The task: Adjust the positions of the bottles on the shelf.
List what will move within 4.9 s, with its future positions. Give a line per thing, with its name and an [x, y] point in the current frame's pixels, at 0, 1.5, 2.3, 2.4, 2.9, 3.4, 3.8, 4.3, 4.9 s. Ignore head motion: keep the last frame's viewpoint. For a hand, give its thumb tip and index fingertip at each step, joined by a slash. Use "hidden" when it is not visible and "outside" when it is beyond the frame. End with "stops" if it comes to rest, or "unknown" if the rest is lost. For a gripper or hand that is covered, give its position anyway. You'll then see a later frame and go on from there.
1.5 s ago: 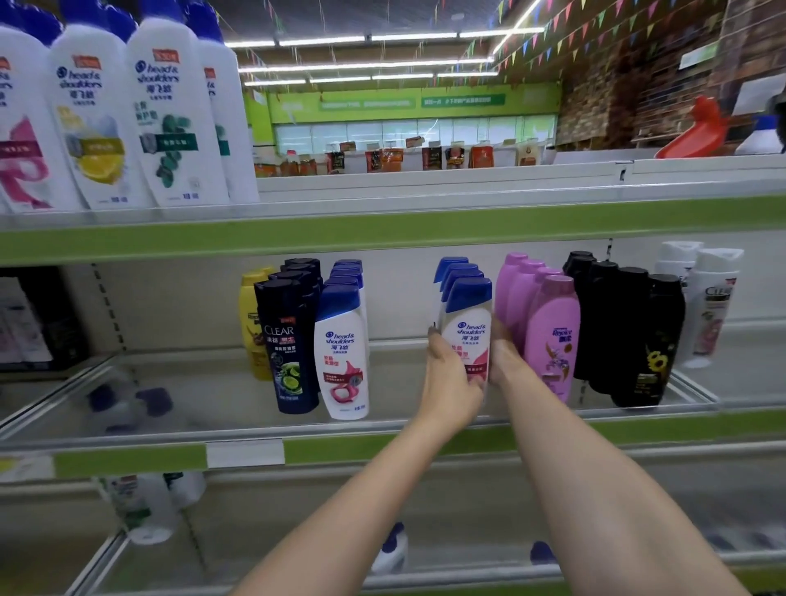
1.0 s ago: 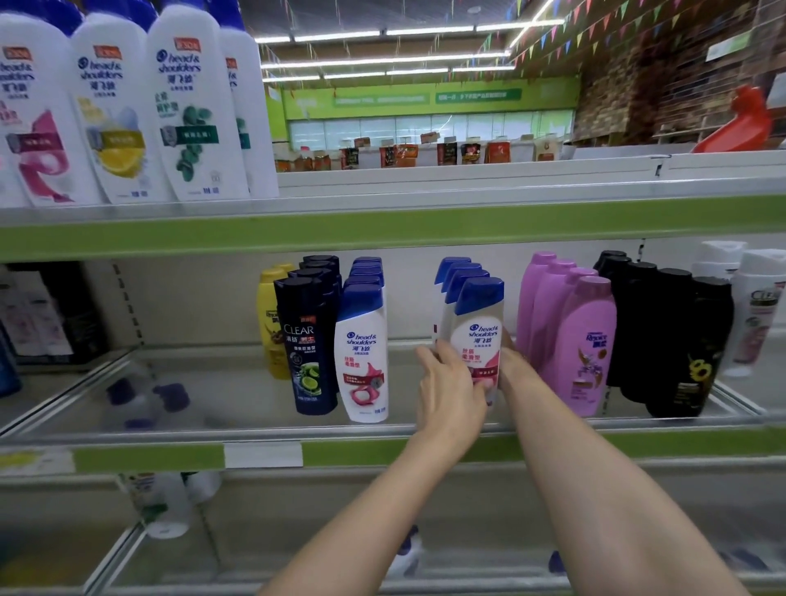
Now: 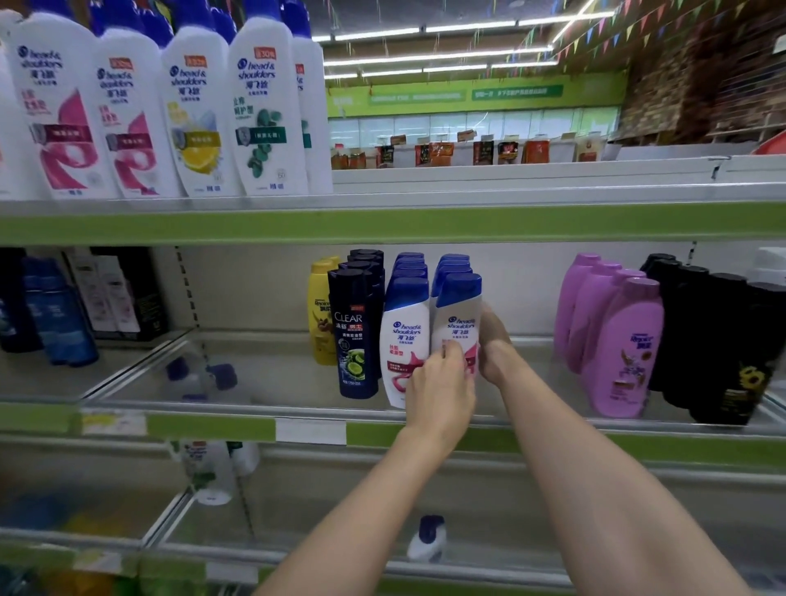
row of pink shampoo bottles: [617, 340] [622, 343] [600, 333] [600, 332] [597, 332] [594, 331] [593, 332] [554, 329] [507, 326]
left hand: [471, 362]/[459, 349] [655, 386]/[604, 348] [637, 366]/[592, 325] [636, 364]/[590, 323] [628, 362]/[593, 321] [620, 361]/[591, 320] [621, 364]/[590, 325] [574, 358]/[540, 332] [519, 354]/[509, 334]
right hand: [469, 298]/[447, 312] [680, 345]/[634, 360] [631, 319]/[596, 331] [629, 317]/[593, 327] [616, 295]/[594, 315] [605, 290]/[587, 312] [601, 293]/[595, 313] [557, 286]/[550, 310] [517, 284]/[488, 304]

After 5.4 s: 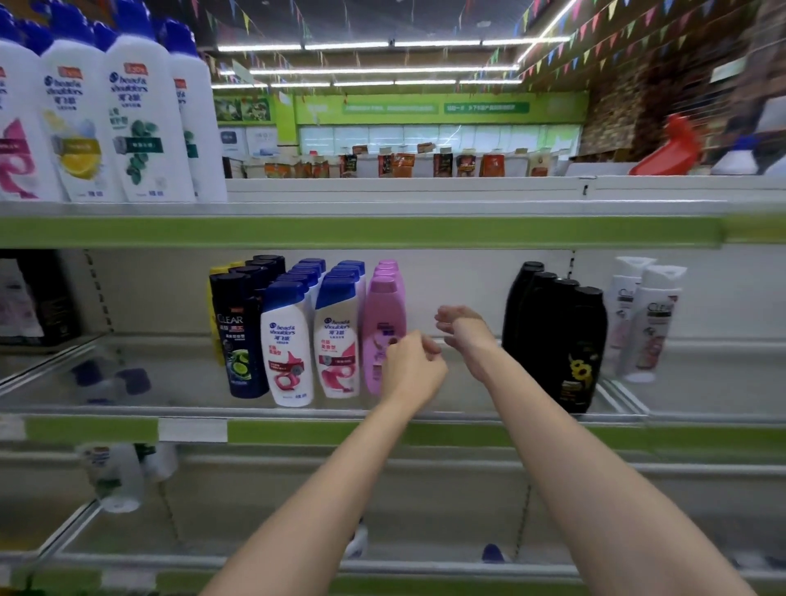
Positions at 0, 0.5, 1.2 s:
left hand: [435, 356]/[442, 352] [544, 370]/[511, 346] [618, 371]/[551, 341]
right hand: [441, 312]/[432, 309] [579, 336]/[582, 313] [591, 383]/[584, 333]

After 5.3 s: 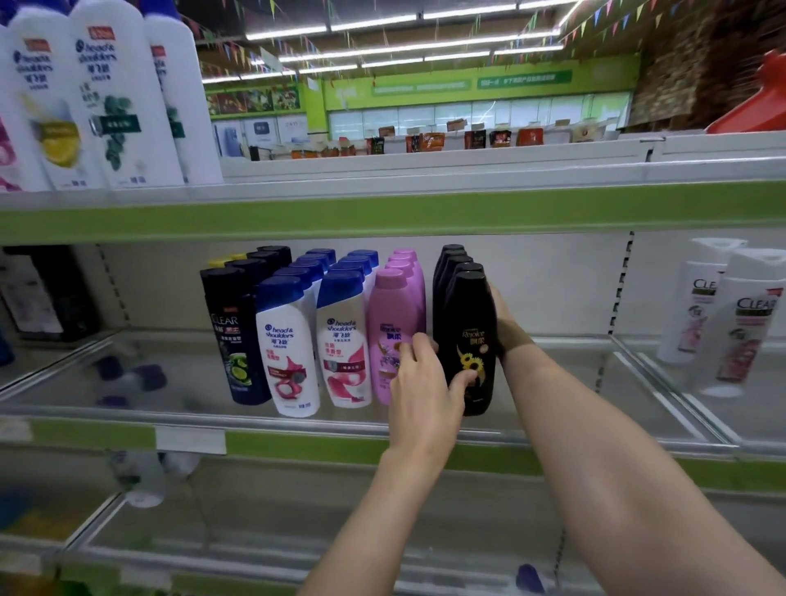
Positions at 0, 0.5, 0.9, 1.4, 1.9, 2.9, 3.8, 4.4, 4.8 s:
row of black shampoo bottles: [465, 333] [459, 329] [456, 329] [438, 332] stops
pair of white Clear bottles: [729, 320] [729, 320] [729, 320] [729, 320] [729, 320] [685, 311] [597, 298] [557, 294] [521, 296]
left hand: [473, 362]/[436, 340] [462, 364]/[432, 338] [458, 364]/[429, 343] [530, 363]/[524, 357] [736, 365]/[685, 346] [690, 335]/[669, 305] [596, 337]/[601, 320] [557, 326]/[539, 306] [535, 332]/[506, 311]
right hand: [464, 275]/[454, 283] [490, 302]/[453, 312] [483, 301]/[443, 323] [537, 346]/[535, 332] [744, 377]/[762, 352] [678, 367]/[648, 319] [604, 332]/[591, 302] [539, 351]/[541, 305] [509, 350]/[508, 308]

